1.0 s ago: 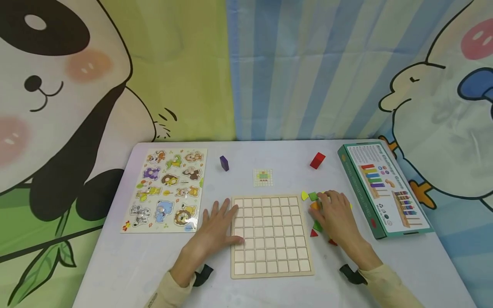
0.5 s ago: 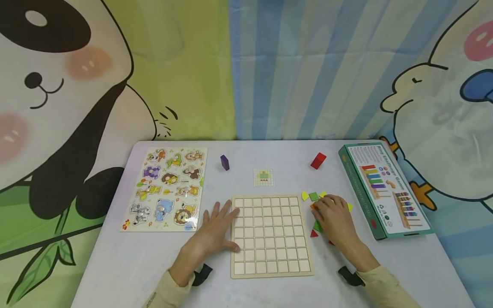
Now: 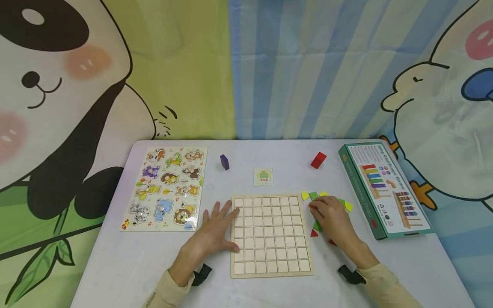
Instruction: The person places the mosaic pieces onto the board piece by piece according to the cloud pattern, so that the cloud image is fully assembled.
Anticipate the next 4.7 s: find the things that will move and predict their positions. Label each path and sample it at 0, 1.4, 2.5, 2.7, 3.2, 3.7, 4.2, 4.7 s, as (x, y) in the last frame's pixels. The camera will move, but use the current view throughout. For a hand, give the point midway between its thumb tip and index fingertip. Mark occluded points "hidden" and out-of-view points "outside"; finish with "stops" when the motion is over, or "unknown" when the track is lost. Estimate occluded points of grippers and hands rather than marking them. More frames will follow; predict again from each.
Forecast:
orange square mosaic piece: (312, 206) (273, 209) (266, 209) stops
right hand: (309, 209) (270, 211) (264, 216) (264, 217) (284, 204) (319, 195) stops

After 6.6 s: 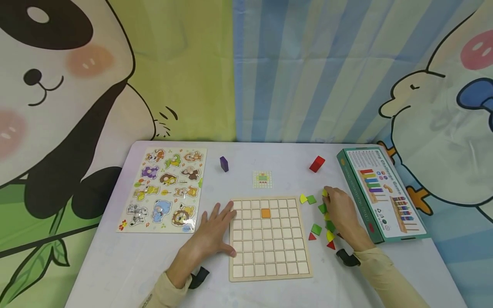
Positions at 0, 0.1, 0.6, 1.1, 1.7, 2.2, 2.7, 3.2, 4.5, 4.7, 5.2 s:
yellow quarter-circle mosaic piece: (325, 193) (325, 193) (318, 192) (292, 199) (277, 211) stops
right hand: (323, 194) (323, 195) (316, 194) (290, 202) (274, 213) (273, 215) (278, 211) (300, 202) (324, 218) (325, 218) (322, 214)

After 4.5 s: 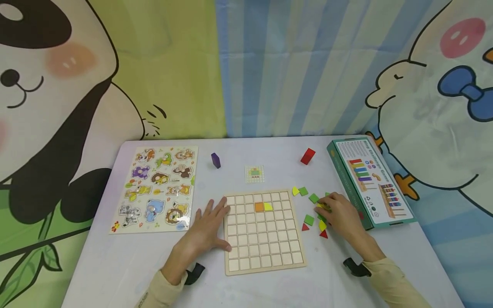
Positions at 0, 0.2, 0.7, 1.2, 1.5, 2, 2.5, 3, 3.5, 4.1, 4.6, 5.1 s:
yellow quarter-circle mosaic piece: (322, 206) (322, 206) (317, 203) (310, 196) (302, 195) (282, 210) (279, 214) stops
right hand: (316, 209) (317, 209) (314, 206) (306, 198) (298, 199) (279, 214) (276, 217) (279, 221) (280, 221) (323, 199) (324, 206) (323, 205)

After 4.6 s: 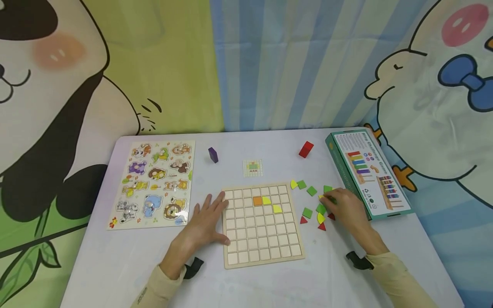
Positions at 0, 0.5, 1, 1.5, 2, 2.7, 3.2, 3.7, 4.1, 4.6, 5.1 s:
yellow quarter-circle mosaic piece: (324, 198) (323, 196) (327, 196) (327, 195) (315, 196) (298, 202) (287, 209) (280, 216) stops
right hand: (322, 200) (321, 199) (325, 194) (324, 199) (312, 200) (295, 204) (285, 214) (277, 220) stops

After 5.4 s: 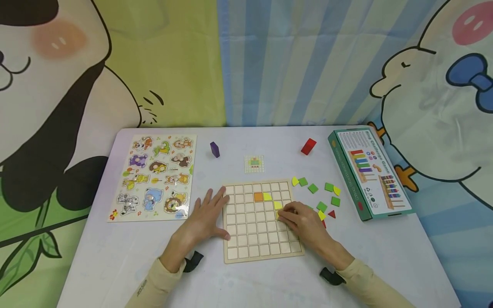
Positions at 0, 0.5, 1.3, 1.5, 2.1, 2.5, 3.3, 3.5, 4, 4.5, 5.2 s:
green square mosaic piece: (313, 188) (313, 188) (313, 188) (312, 188) (311, 187) (291, 190) (269, 206) stops
right hand: (277, 219) (277, 218) (306, 192) (312, 190) (310, 190) (289, 196) (268, 211) stops

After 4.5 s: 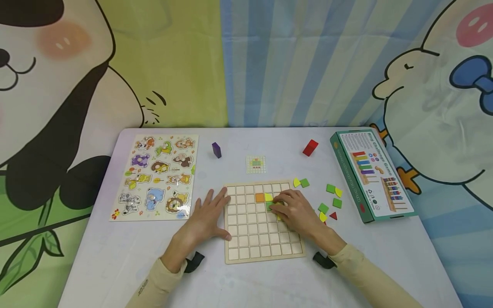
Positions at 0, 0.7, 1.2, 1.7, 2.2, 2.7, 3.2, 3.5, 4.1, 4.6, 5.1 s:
green square mosaic piece: (304, 183) (304, 183) (304, 183) (305, 184) (305, 183) (304, 184) (281, 203) (274, 213) (272, 217) stops
right hand: (270, 212) (271, 210) (292, 190) (301, 187) (304, 185) (304, 187) (281, 206) (273, 217) (271, 221) stops

